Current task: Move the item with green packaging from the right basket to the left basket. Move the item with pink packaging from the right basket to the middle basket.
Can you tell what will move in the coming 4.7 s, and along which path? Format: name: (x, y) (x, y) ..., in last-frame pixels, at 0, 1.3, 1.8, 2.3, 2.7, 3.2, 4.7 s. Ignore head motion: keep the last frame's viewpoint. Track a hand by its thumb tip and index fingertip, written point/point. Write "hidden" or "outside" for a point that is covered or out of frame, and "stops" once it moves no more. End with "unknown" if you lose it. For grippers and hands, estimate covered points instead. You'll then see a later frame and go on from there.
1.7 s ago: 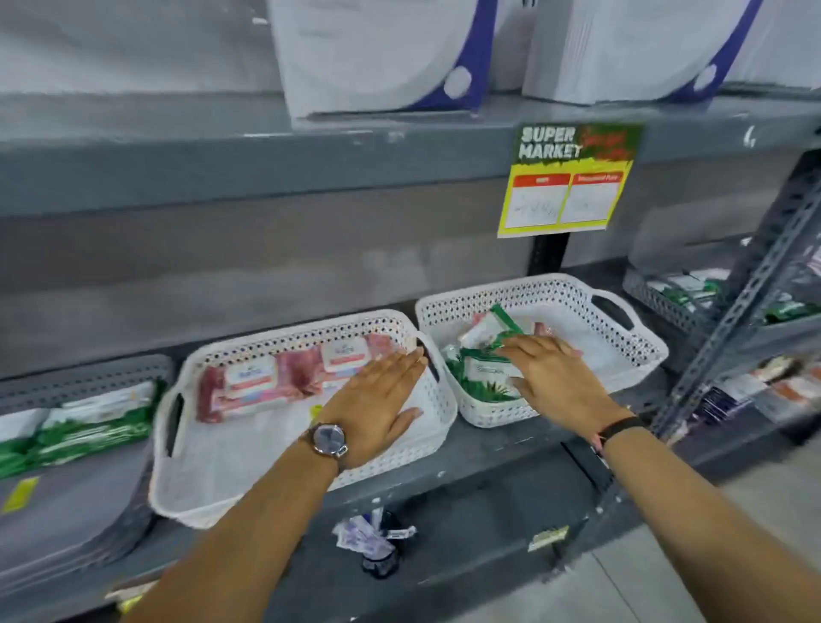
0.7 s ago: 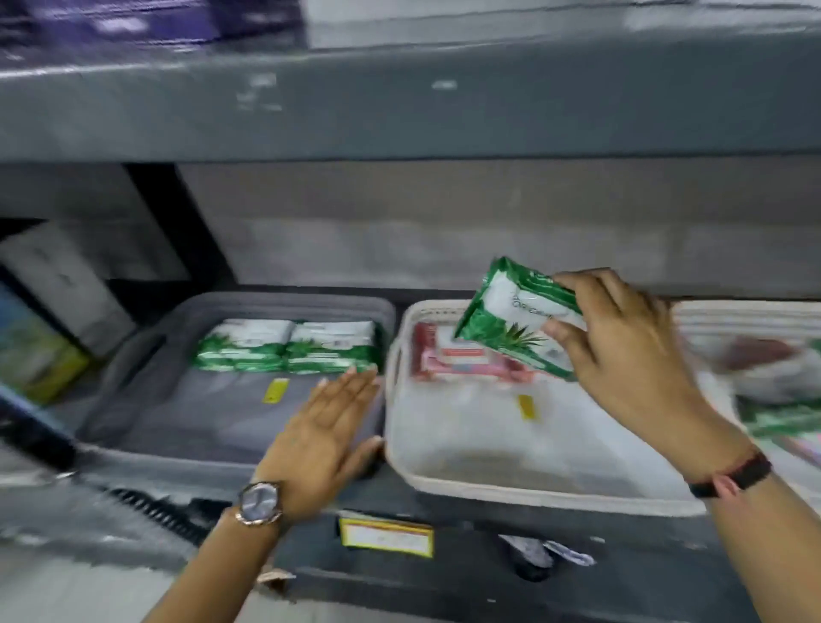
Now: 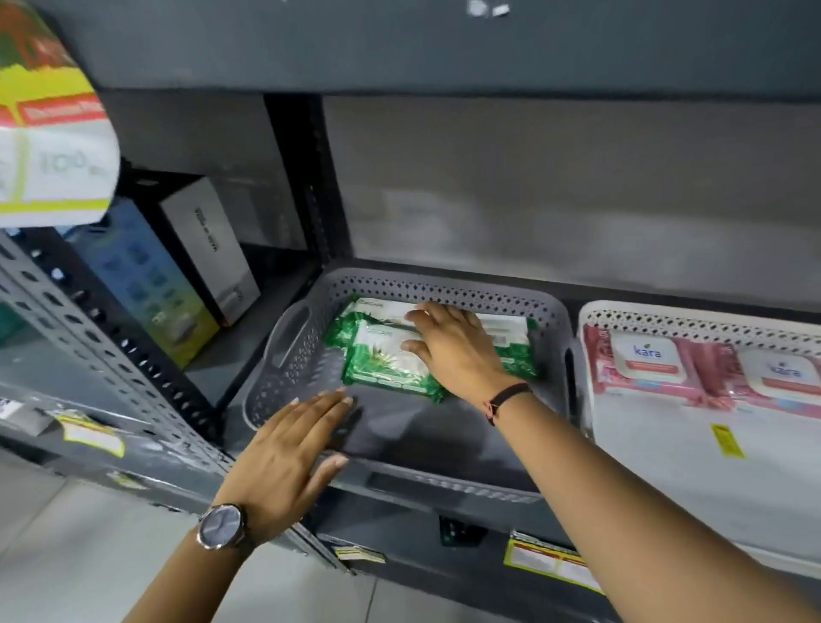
green aloe wipes pack: hidden outside (738, 297) (487, 348) (498, 362) stops
pink Kara wipes pack: outside outside outside outside outside outside (715, 418)
left hand: (358, 435)/(346, 404) outside (626, 437)/(562, 389) (429, 417)/(403, 407) (683, 434)/(613, 396) outside outside
right hand: (403, 339)/(408, 310) outside (745, 359)/(784, 269) (473, 384)/(510, 349) (732, 343)/(725, 335) outside outside

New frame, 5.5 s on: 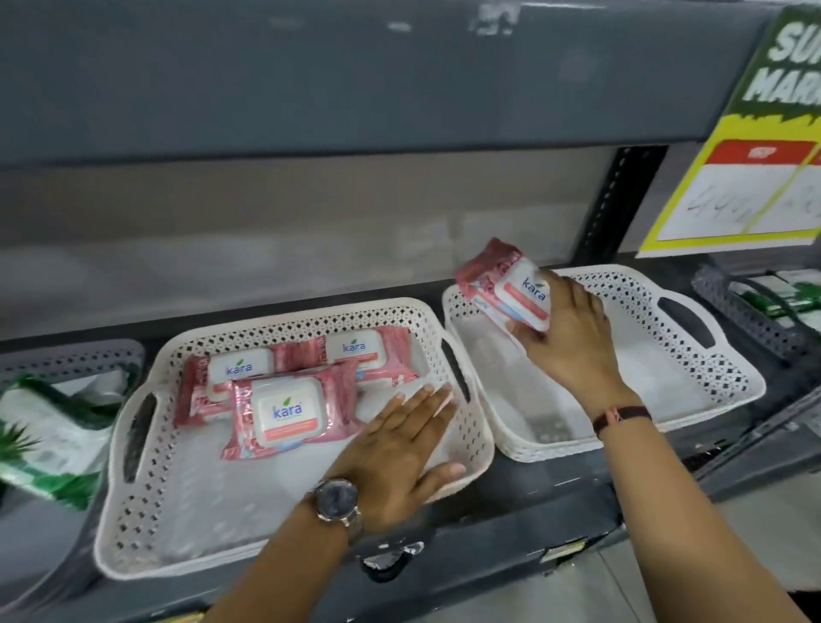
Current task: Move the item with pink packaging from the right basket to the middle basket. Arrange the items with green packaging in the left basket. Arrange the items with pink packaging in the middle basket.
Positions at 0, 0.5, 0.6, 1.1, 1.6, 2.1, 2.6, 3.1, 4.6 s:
green aloe wipes pack: (45, 441) (45, 441) (45, 441) (45, 441) (27, 438) (11, 492) (2, 499) (15, 496) (15, 496)
pink Kara wipes pack: (290, 410) (290, 410) (290, 410) (290, 410) (290, 410) (290, 410) (290, 410) (290, 410) (251, 438)
pink Kara wipes pack: (512, 289) (385, 381) (384, 381) (377, 404) (377, 404) (377, 404) (377, 404) (377, 404) (367, 415)
left hand: (468, 459)/(464, 383) (262, 515)/(247, 443) (258, 505)/(249, 435) outside outside outside outside outside (262, 472)/(275, 381)
right hand: (514, 322)/(540, 273) (363, 414)/(396, 355) (360, 421)/(395, 355) (72, 468)/(85, 384) (15, 488)/(40, 394) outside outside/(5, 386) outside/(38, 380) (383, 439)/(352, 371)

